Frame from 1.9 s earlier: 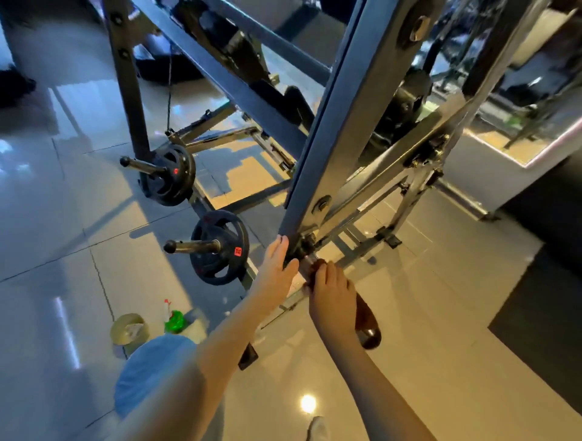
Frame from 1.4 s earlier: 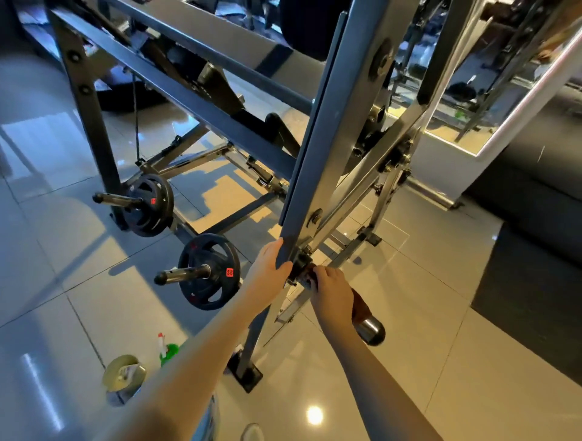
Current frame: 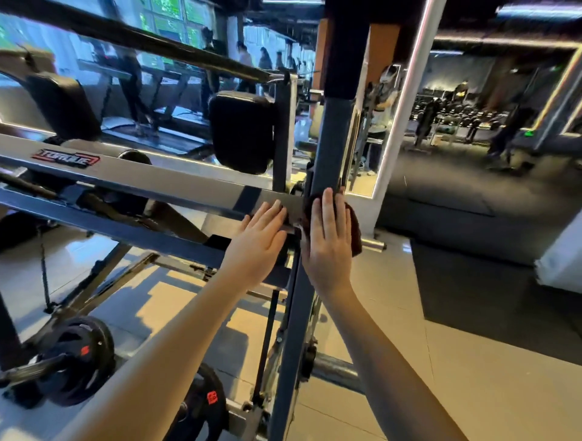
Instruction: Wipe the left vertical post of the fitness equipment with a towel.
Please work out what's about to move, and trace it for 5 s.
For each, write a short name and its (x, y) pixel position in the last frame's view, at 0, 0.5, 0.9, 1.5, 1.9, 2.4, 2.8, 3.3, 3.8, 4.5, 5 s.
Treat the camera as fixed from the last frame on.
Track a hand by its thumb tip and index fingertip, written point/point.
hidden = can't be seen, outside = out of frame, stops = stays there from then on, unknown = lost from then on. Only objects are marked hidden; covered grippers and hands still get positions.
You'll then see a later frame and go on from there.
dark reddish-brown towel: (351, 232) (315, 199) (315, 175) (329, 152) (343, 149) (338, 132) (352, 203) (350, 228) (347, 237) (311, 217) (305, 246)
left hand: (283, 227)/(284, 203) (284, 224)/(286, 202) (285, 203)/(283, 177) (287, 208)/(281, 177) (288, 208)/(281, 178) (286, 208)/(281, 178) (284, 207)/(281, 178) (284, 207)/(282, 177) (284, 208)/(282, 177) (273, 277)/(265, 252) (272, 279)/(264, 253)
right hand: (306, 225)/(320, 196) (305, 208)/(323, 177) (311, 174)/(336, 147) (320, 157)/(338, 131) (328, 146)/(342, 126) (324, 134)/(336, 114) (312, 180)/(324, 156) (306, 204)/(318, 180) (303, 221)/(315, 195) (307, 225)/(321, 201) (304, 247)/(317, 227)

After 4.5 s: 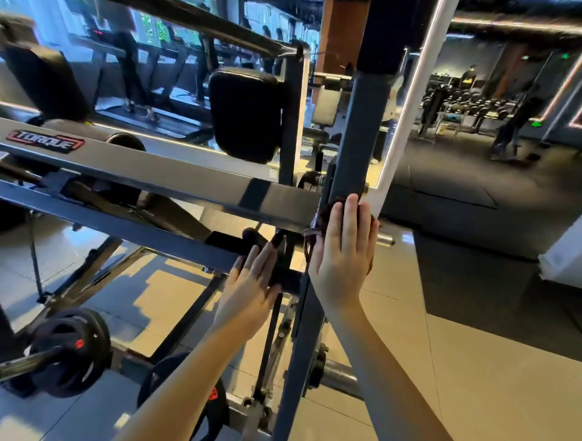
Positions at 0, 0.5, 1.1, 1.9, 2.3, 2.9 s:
dark reddish-brown towel: (329, 218) (320, 250) (320, 279) (318, 307) (312, 334) (314, 357)
left hand: (281, 281)/(273, 252) (280, 282)/(271, 253) (281, 293)/(268, 264) (285, 382)/(284, 348) (293, 392)/(301, 369) (285, 390)/(290, 380)
right hand: (325, 227)/(342, 200) (319, 251)/(335, 228) (306, 289)/(318, 266) (302, 313)/(308, 291) (296, 347)/(293, 326) (290, 362)/(290, 345)

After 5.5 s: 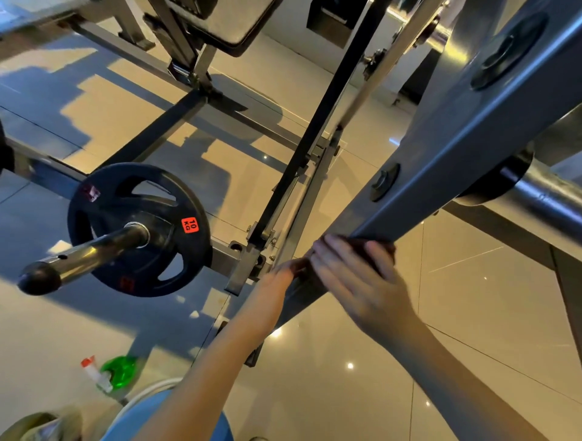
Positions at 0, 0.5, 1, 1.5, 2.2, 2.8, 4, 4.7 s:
dark reddish-brown towel: (362, 249) (345, 264) (331, 276) (305, 300) (280, 321) (276, 331) (231, 271) (233, 273)

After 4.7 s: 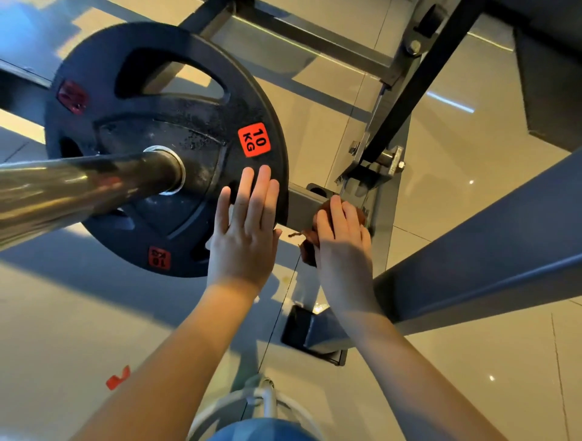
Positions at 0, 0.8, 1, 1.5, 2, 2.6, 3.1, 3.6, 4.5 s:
dark reddish-brown towel: (318, 233) (203, 265) (104, 186) (80, 183) (66, 201) outside outside (33, 186) (117, 160)
left hand: (271, 225)/(264, 177) (11, 165)/(13, 103) outside outside outside outside outside/(11, 117) (81, 119)/(94, 67) (106, 95)/(118, 33)
right hand: (319, 256)/(326, 220) (218, 180)/(215, 188) (114, 81)/(144, 120) (67, 131)/(89, 130) (42, 138)/(69, 140) (1, 136)/outside outside (22, 153)/(88, 162) (104, 141)/(148, 160)

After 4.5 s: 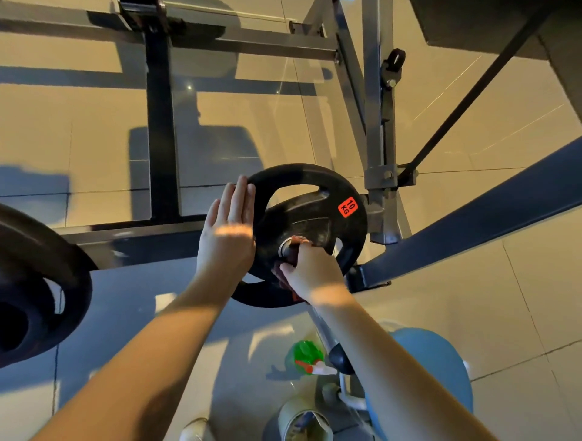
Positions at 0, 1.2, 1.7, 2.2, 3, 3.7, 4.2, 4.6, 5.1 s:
dark reddish-brown towel: (289, 264) (302, 282) (307, 280) (301, 273) (307, 299) (311, 306) (287, 260) (315, 293) (308, 309)
left hand: (249, 227)/(243, 186) (256, 233)/(243, 184) (249, 226)/(241, 183) (253, 228)/(242, 184) (255, 233)/(243, 185) (254, 241)/(242, 186) (253, 236)/(242, 186) (255, 239)/(242, 186) (253, 242)/(242, 187)
right hand: (282, 258)/(297, 251) (293, 266)/(306, 271) (311, 262)/(314, 274) (302, 257)/(313, 267) (290, 291)/(312, 281) (300, 319)/(328, 293) (274, 248)/(301, 244) (289, 293)/(311, 285) (295, 317)/(322, 286)

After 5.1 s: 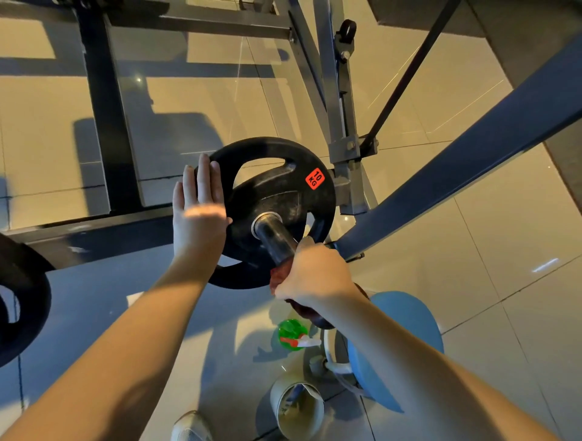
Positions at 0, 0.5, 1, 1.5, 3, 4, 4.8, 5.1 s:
dark reddish-brown towel: (286, 278) (263, 241) (275, 249) (274, 259) (250, 232) (267, 258) (250, 229) (267, 254)
left hand: (224, 222)/(206, 165) (217, 210)/(204, 164) (216, 207)/(204, 164) (225, 216)/(206, 164) (216, 212)/(203, 165) (219, 208)/(204, 164) (217, 211)/(203, 167) (214, 219)/(205, 173)
right hand: (274, 287)/(297, 255) (251, 234)/(274, 226) (262, 248)/(285, 231) (262, 257)/(287, 238) (255, 219)/(271, 212) (269, 254)/(280, 232) (255, 220)/(269, 216) (267, 254)/(279, 233)

